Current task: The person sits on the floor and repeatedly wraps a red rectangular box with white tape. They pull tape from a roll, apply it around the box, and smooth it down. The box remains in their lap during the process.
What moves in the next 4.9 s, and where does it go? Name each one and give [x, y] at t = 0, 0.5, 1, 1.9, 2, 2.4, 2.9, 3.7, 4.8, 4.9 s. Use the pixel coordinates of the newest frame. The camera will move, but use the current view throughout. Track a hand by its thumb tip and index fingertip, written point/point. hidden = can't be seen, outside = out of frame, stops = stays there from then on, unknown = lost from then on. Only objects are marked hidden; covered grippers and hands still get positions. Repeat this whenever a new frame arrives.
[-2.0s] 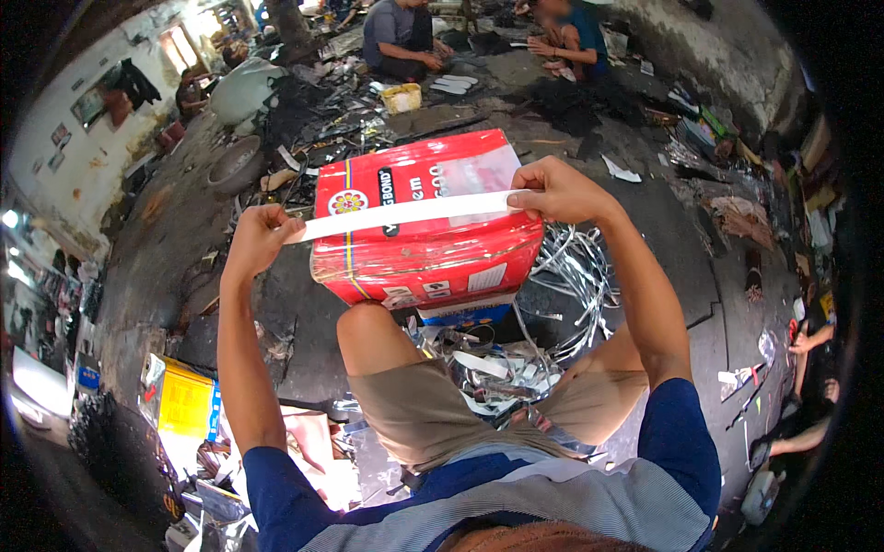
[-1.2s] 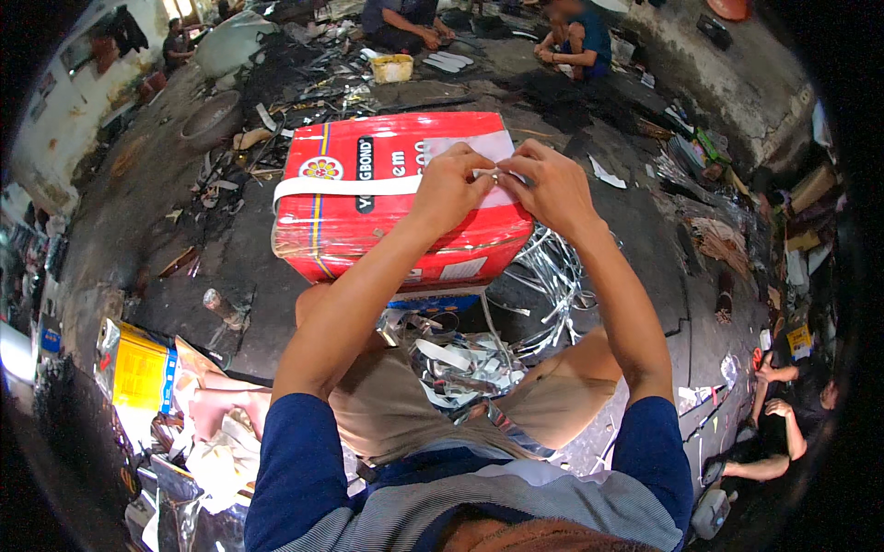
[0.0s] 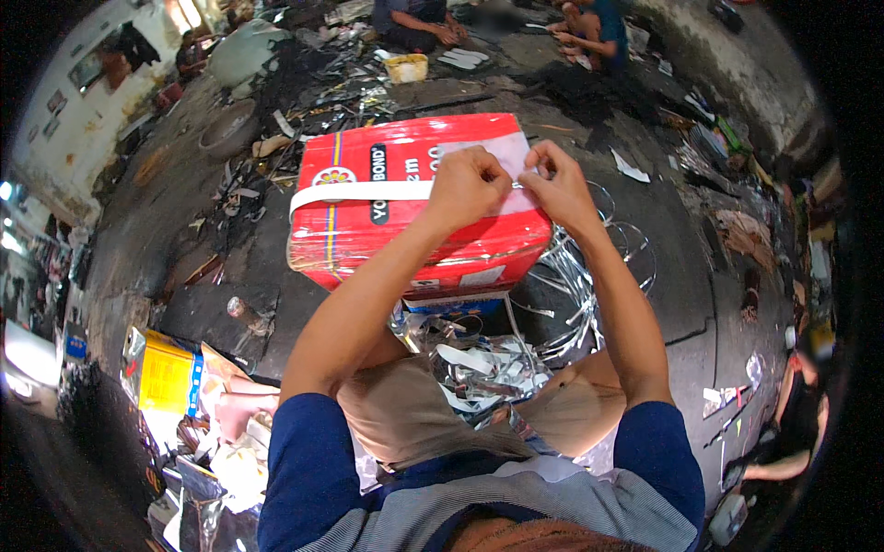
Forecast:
white strip with silver backing: [394, 190] [393, 191] [401, 196] [525, 187] [518, 213] [533, 227] [546, 239] [559, 290] [594, 268] hidden
white strip with silver backing: hidden hidden hidden hidden hidden hidden hidden hidden [476, 350] [491, 335]
left hand: [505, 182]/[500, 181] [518, 175]/[514, 172] [528, 174]/[526, 174] [524, 177]/[524, 175] [522, 177]/[523, 175] [529, 180]/[535, 176] [529, 187]/[539, 175] [542, 204]/[552, 163] [459, 350]/[459, 345] [483, 356]/[483, 348]
right hand: [523, 180]/[532, 171] [532, 163]/[537, 182] [554, 153]/[542, 184] [513, 252]/[509, 254] [516, 262]/[515, 265] [530, 290]/[536, 292] [546, 292]/[553, 294] [542, 303]/[543, 313] [599, 257]/[617, 247] [548, 304]/[550, 286]

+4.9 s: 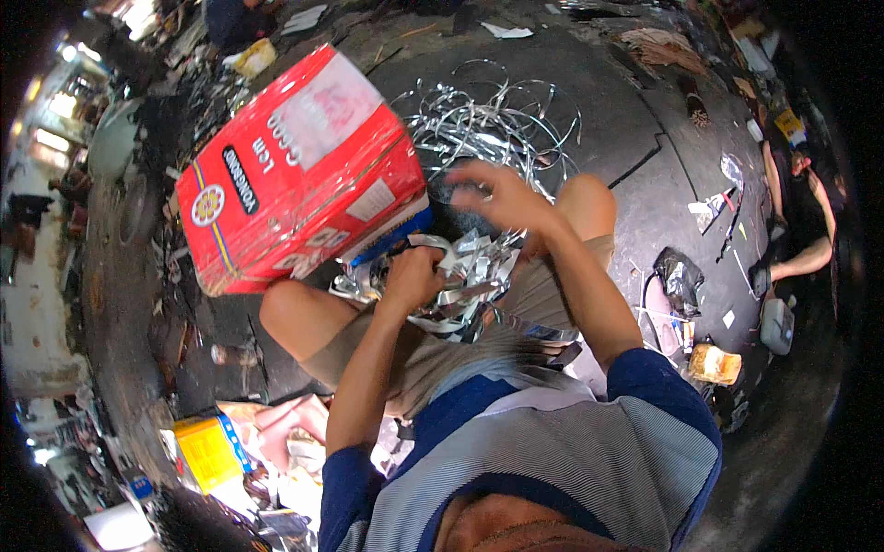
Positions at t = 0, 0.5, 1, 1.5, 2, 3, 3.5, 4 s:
white strip with silver backing: [437, 248] [333, 191] [289, 162] [264, 178] [264, 178] [261, 190] [271, 184] [281, 191]
left hand: [440, 272]/[437, 265] [229, 288]/[234, 284] [267, 131]/[247, 106] [354, 109]/[349, 105] [361, 112]/[352, 106] [366, 94]/[362, 92] [378, 83]/[376, 85] [375, 88]/[374, 86]
right hand: [467, 192]/[464, 174] [436, 135]/[446, 130] [341, 109]/[340, 90] [370, 98]/[366, 88] [374, 99]/[370, 90] [372, 76]/[396, 87] [392, 59]/[406, 83] [392, 90]/[390, 98]

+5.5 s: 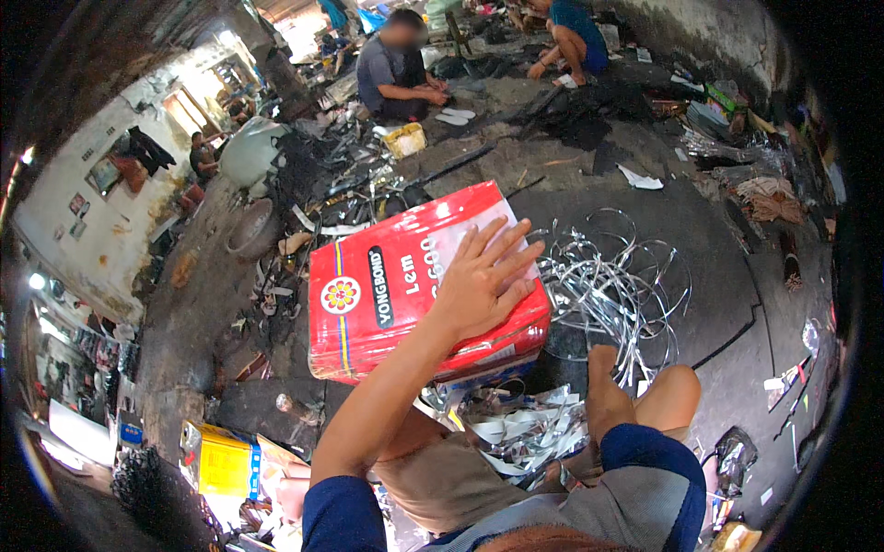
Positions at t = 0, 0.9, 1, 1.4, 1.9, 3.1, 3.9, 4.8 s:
white strip with silver backing: hidden [496, 428] [497, 426] [503, 408] [492, 424] [392, 345] [385, 301] [377, 298]
left hand: [526, 281]/[539, 246] [551, 360]/[560, 331] [559, 409]/[567, 383] [502, 424]/[500, 406] [487, 449]/[482, 426] [282, 359]/[278, 334] [492, 261]/[487, 254] [494, 263]/[489, 257]
right hand: [599, 344]/[601, 346] [497, 434]/[492, 426] [496, 432]/[488, 424] [507, 420]/[506, 417] [551, 434]/[554, 413] [510, 329]/[516, 325] [507, 261]/[505, 247] [509, 255]/[508, 246]

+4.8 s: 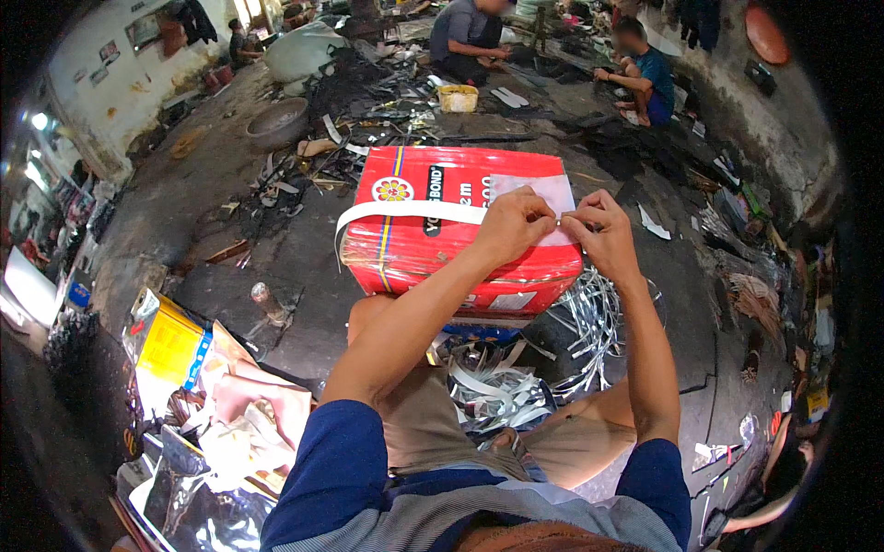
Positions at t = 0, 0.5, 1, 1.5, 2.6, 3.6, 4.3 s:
white strip with silver backing: [435, 210] [437, 213] [436, 219] [446, 221] [541, 275] [562, 327] hidden
left hand: [552, 225]/[548, 219] [551, 221]/[546, 217] [562, 219]/[557, 217] [567, 215]/[565, 214] [560, 223]/[568, 218] [563, 240]/[578, 219] [561, 239]/[574, 214]
right hand: [568, 224]/[569, 216] [563, 221]/[572, 200] [571, 209]/[577, 229] [580, 180]/[573, 206] [537, 331]/[543, 334] [556, 332]/[557, 338] [485, 374]/[487, 373]

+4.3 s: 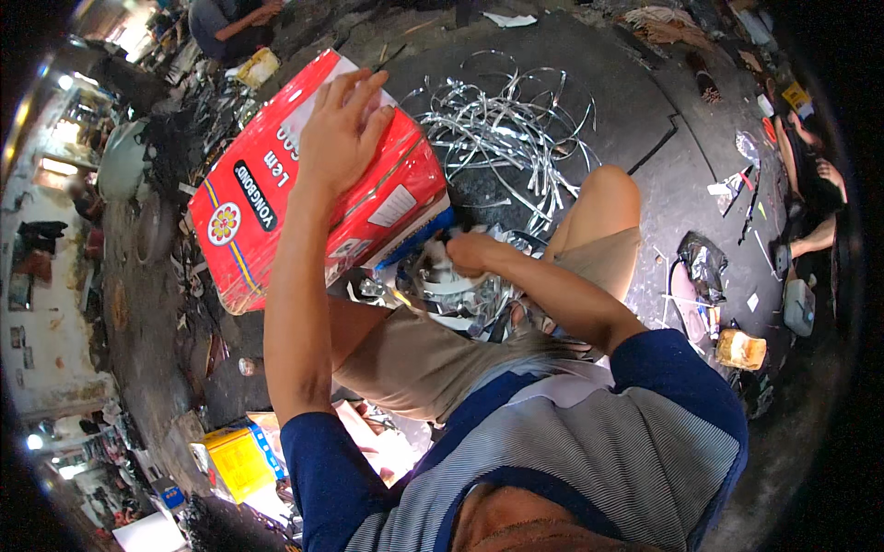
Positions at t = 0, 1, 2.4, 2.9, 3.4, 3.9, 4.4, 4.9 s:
white strip with silver backing: [437, 254] [295, 180] [282, 193] [283, 189] [284, 190] [281, 185] [283, 182] [291, 181]
left hand: [387, 109]/[381, 77] [220, 302]/[202, 281] [373, 113]/[370, 105] [382, 112]/[375, 105] [376, 107]/[373, 108] [377, 93]/[374, 92] [385, 85]/[383, 85] [382, 91]/[379, 89]
right hand: [458, 264]/[460, 260] [412, 63]/[400, 57] [393, 101]/[383, 89] [398, 97]/[386, 87] [389, 92]/[394, 73] [381, 67]/[403, 85] [401, 67]/[408, 92] [380, 62]/[387, 69]

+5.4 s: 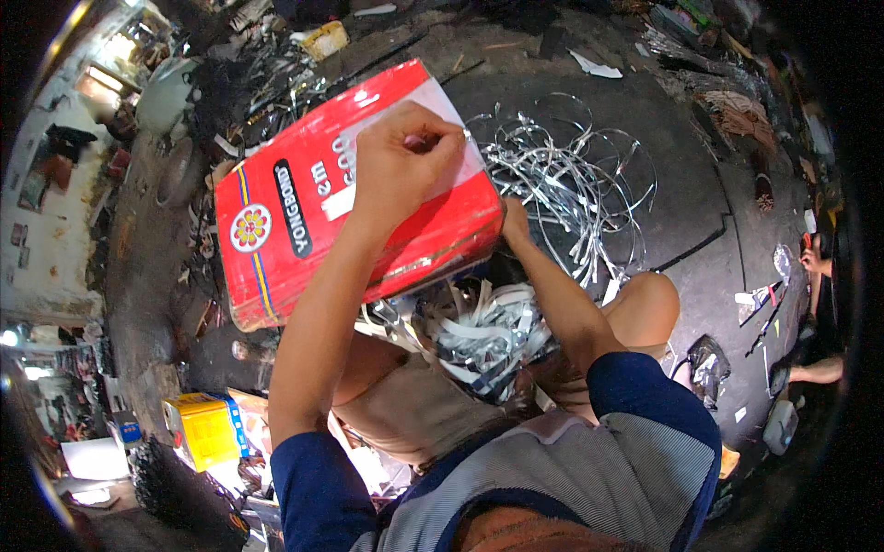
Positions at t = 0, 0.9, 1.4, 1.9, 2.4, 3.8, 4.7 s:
white strip with silver backing: [474, 144] [502, 188] [505, 197] [528, 193] [529, 196] [519, 182] [592, 206]
left hand: [454, 139]/[453, 137] [457, 146]/[473, 129] [486, 186]/[488, 126] [491, 191]/[492, 123] [489, 187]/[491, 123] [471, 175]/[476, 139] [470, 160]/[475, 121]
right hand: [493, 204]/[494, 209] [544, 232]/[551, 230] [559, 234]/[563, 233] [532, 203]/[532, 198] [545, 202]/[544, 190] [505, 157]/[487, 129] [574, 94]/[567, 59]

